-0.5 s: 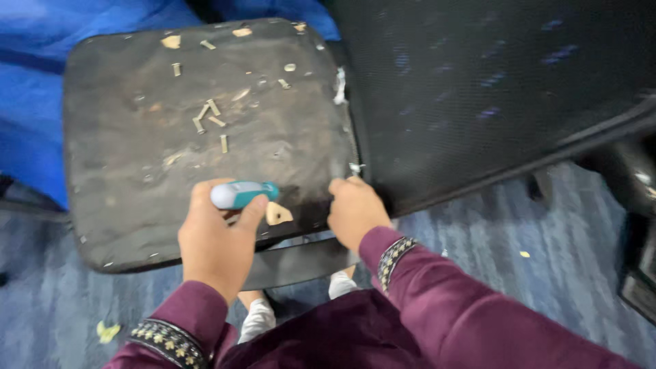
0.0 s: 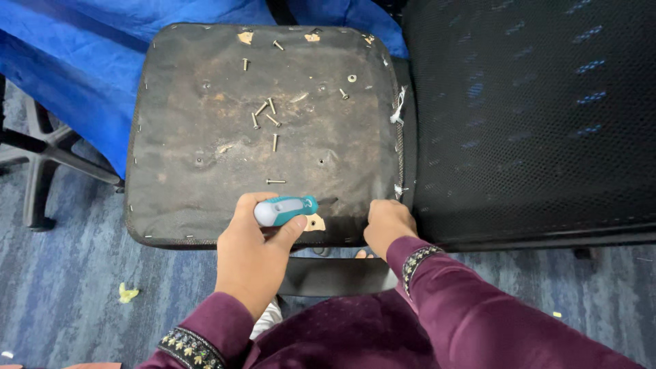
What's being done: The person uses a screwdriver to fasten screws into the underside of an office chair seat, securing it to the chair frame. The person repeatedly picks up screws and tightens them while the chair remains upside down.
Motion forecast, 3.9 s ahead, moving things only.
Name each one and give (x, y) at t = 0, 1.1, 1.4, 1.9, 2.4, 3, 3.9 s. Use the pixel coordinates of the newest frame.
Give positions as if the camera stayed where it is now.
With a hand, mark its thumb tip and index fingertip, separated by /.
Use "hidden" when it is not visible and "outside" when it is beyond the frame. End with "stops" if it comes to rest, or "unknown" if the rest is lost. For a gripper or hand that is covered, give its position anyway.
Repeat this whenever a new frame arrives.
teal-handled screwdriver: (297, 208) (269, 214) (302, 206) (280, 227) (264, 232) (288, 258) (381, 280)
worn black seat cushion: (269, 136) (285, 138) (297, 140) (289, 141) (298, 139) (303, 154) (299, 168)
black mesh-back office chair: (441, 144) (441, 144) (441, 144) (441, 144) (441, 144) (457, 133) (431, 97)
left hand: (298, 221)/(276, 203) (240, 198)/(239, 208) (250, 215)/(250, 220) (228, 217)/(229, 220) (207, 220)/(215, 230) (237, 253)/(239, 254) (239, 254)/(238, 250)
right hand: (377, 226)/(374, 219) (301, 230)/(305, 217) (341, 211)/(342, 216) (309, 238)/(314, 235) (284, 249)/(293, 232) (311, 281)/(325, 251) (405, 279)/(408, 256)

